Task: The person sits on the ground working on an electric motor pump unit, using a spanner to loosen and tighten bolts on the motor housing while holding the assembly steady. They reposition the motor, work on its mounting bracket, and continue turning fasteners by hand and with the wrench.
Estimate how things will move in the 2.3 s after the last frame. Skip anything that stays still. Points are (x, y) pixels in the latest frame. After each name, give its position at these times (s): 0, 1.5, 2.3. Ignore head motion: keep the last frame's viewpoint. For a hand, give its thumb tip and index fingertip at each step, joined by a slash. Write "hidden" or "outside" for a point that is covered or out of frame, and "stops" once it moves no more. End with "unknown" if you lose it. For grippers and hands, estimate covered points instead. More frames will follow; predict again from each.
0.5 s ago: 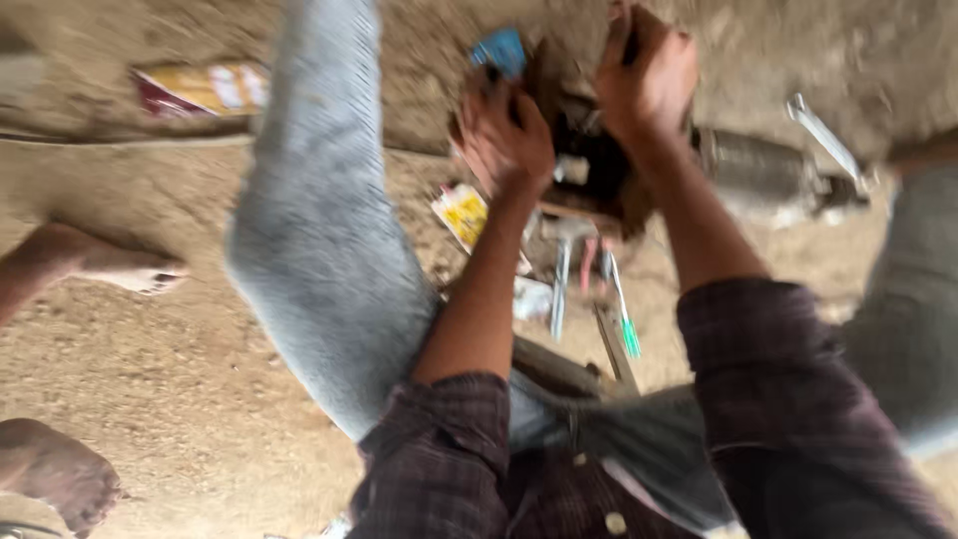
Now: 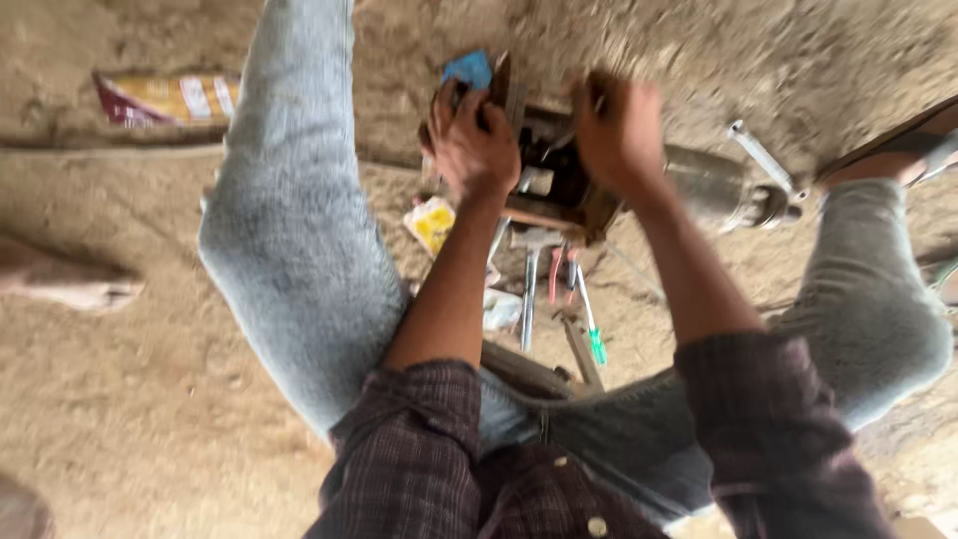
steel spanner: (566, 138) (562, 161) (561, 111)
right hand: (573, 74)/(586, 99) (566, 156)/(559, 172) outside/(578, 37)

